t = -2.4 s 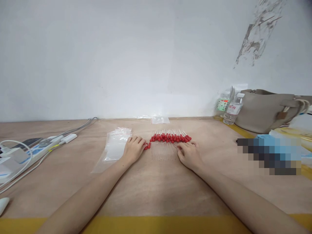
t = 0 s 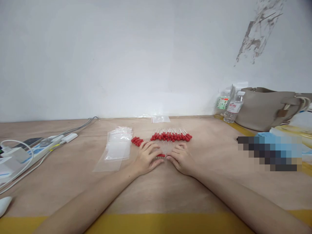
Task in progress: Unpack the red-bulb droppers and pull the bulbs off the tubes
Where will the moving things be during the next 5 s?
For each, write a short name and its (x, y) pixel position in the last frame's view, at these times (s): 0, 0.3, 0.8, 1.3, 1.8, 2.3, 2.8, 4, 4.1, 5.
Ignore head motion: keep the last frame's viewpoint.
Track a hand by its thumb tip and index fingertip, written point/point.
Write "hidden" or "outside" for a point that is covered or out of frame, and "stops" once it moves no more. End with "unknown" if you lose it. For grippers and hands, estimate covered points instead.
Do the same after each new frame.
red rubber bulb: (160, 155) (160, 158) (162, 160) (161, 160) (160, 160) (137, 138) (137, 140) hidden hidden hidden
clear dropper tube: (169, 155) (168, 157) (168, 160) (167, 161) (167, 160) (179, 144) (175, 147) hidden hidden hidden
red rubber bulb: hidden hidden hidden hidden hidden (151, 139) (151, 139) (152, 139) (153, 140) (161, 154)
left hand: (162, 160)/(162, 153) (161, 158)/(162, 157) (161, 161)/(161, 161) (163, 162)/(163, 161) (161, 161)/(161, 161) (136, 138)/(141, 134) (138, 138)/(143, 137) (153, 137)/(150, 138) unknown
right hand: (168, 157)/(167, 157) (167, 158)/(168, 161) (169, 160)/(169, 161) (166, 159)/(169, 167) (171, 159)/(168, 160) (183, 147)/(178, 144) (178, 149)/(175, 149) (175, 153)/(173, 146) (176, 152)/(174, 146) (169, 158)/(166, 154)

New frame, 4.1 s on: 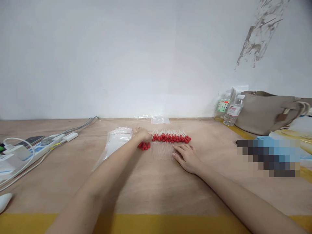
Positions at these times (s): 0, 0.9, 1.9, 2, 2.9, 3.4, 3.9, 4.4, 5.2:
red rubber bulb: (152, 141) (160, 155) (159, 164) (159, 164) (130, 134) (131, 139) hidden hidden hidden
clear dropper tube: hidden (168, 158) (166, 164) (166, 164) (179, 149) (175, 152) hidden hidden hidden
red rubber bulb: hidden hidden hidden hidden (154, 139) (154, 139) (154, 139) (156, 145) (159, 157)
right hand: (175, 154)/(173, 147) (168, 159)/(165, 156) (169, 164)/(167, 164) (170, 165)/(166, 164) (183, 150)/(179, 149) (176, 153)/(175, 151) (183, 147)/(178, 145) (183, 149)/(180, 145) (167, 159)/(164, 156)

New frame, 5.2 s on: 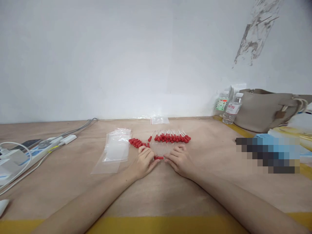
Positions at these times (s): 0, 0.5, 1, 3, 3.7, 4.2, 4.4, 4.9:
red rubber bulb: (158, 158) (160, 161) (158, 165) hidden hidden hidden hidden hidden
clear dropper tube: (167, 159) (166, 163) (165, 165) (184, 149) hidden hidden hidden hidden
red rubber bulb: (150, 139) (150, 139) (150, 139) (151, 138) (151, 157) (155, 160) (155, 162) (156, 167)
clear dropper tube: hidden hidden hidden hidden (163, 158) (164, 160) (163, 162) (162, 166)
left hand: (159, 160)/(157, 157) (162, 164)/(160, 164) (158, 165)/(158, 167) (153, 137)/(151, 137) (150, 158)/(153, 157) (157, 162)/(158, 156) (158, 163)/(158, 162) (158, 167)/(156, 169)
right hand: (166, 160)/(164, 156) (165, 163)/(166, 163) (169, 164)/(167, 164) (188, 147)/(182, 148) (172, 159)/(168, 149) (163, 161)/(162, 162) (162, 164)/(162, 165) (165, 167)/(164, 167)

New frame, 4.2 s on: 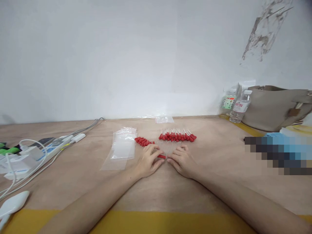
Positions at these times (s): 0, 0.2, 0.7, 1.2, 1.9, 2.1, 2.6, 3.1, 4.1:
red rubber bulb: (162, 157) (162, 159) (163, 164) (152, 158) (153, 139) (153, 140) hidden hidden hidden
clear dropper tube: (170, 158) (169, 160) (168, 164) (184, 153) (186, 147) (184, 148) hidden hidden hidden
red rubber bulb: hidden hidden hidden (161, 137) (161, 137) (161, 137) (162, 136) (162, 135) (160, 159)
left hand: (163, 160)/(164, 154) (164, 161)/(164, 160) (165, 165)/(162, 166) (152, 159)/(151, 163) (155, 141)/(153, 141) (160, 141)/(154, 143) (167, 137)/(164, 137) (160, 130)/(160, 133) (162, 163)/(164, 153)
right hand: (169, 159)/(168, 160) (168, 161)/(168, 163) (171, 164)/(170, 165) (185, 153)/(180, 150) (190, 148)/(186, 147) (188, 148)/(185, 147) (184, 149)/(183, 147) (185, 148)/(184, 147) (171, 160)/(170, 161)

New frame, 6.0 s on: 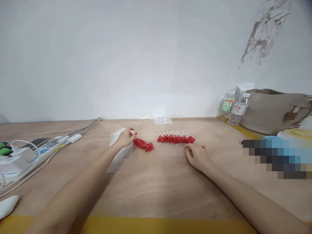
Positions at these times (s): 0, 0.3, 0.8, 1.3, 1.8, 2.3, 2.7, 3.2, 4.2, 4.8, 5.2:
red rubber bulb: (159, 140) (159, 140) (159, 140) (158, 145) (157, 153) (160, 159) (161, 163) (150, 155) (136, 134) hidden hidden
clear dropper tube: hidden hidden hidden hidden (169, 149) (168, 159) (167, 163) (184, 154) (184, 150) (187, 149) hidden
left hand: (135, 135)/(135, 130) (135, 133)/(132, 138) (157, 134)/(154, 136) unknown
right hand: (189, 150)/(186, 149) (187, 150)/(184, 149) (187, 149)/(184, 145) (189, 148)/(186, 145) (180, 155)/(179, 141) (169, 161)/(169, 163) (170, 163)/(171, 164) (183, 154)/(180, 153) (187, 150)/(185, 151) (189, 146)/(187, 148) (191, 145)/(189, 146)

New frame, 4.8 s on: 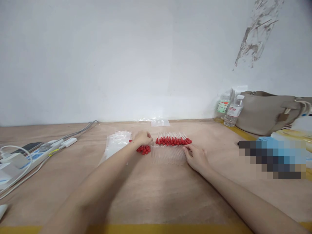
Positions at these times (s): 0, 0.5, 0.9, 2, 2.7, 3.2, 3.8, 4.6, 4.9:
red rubber bulb: (157, 142) (156, 148) (154, 156) (159, 168) (155, 169) (148, 157) (152, 156) hidden hidden
clear dropper tube: hidden hidden (168, 153) (165, 169) (164, 169) (175, 152) (171, 155) hidden hidden
right hand: (186, 148)/(184, 150) (188, 147)/(186, 148) (179, 155)/(178, 144) (165, 168)/(166, 169) (173, 167)/(168, 166) (177, 152)/(174, 151) (169, 156)/(170, 153) (191, 148)/(191, 147) (190, 149)/(190, 149)

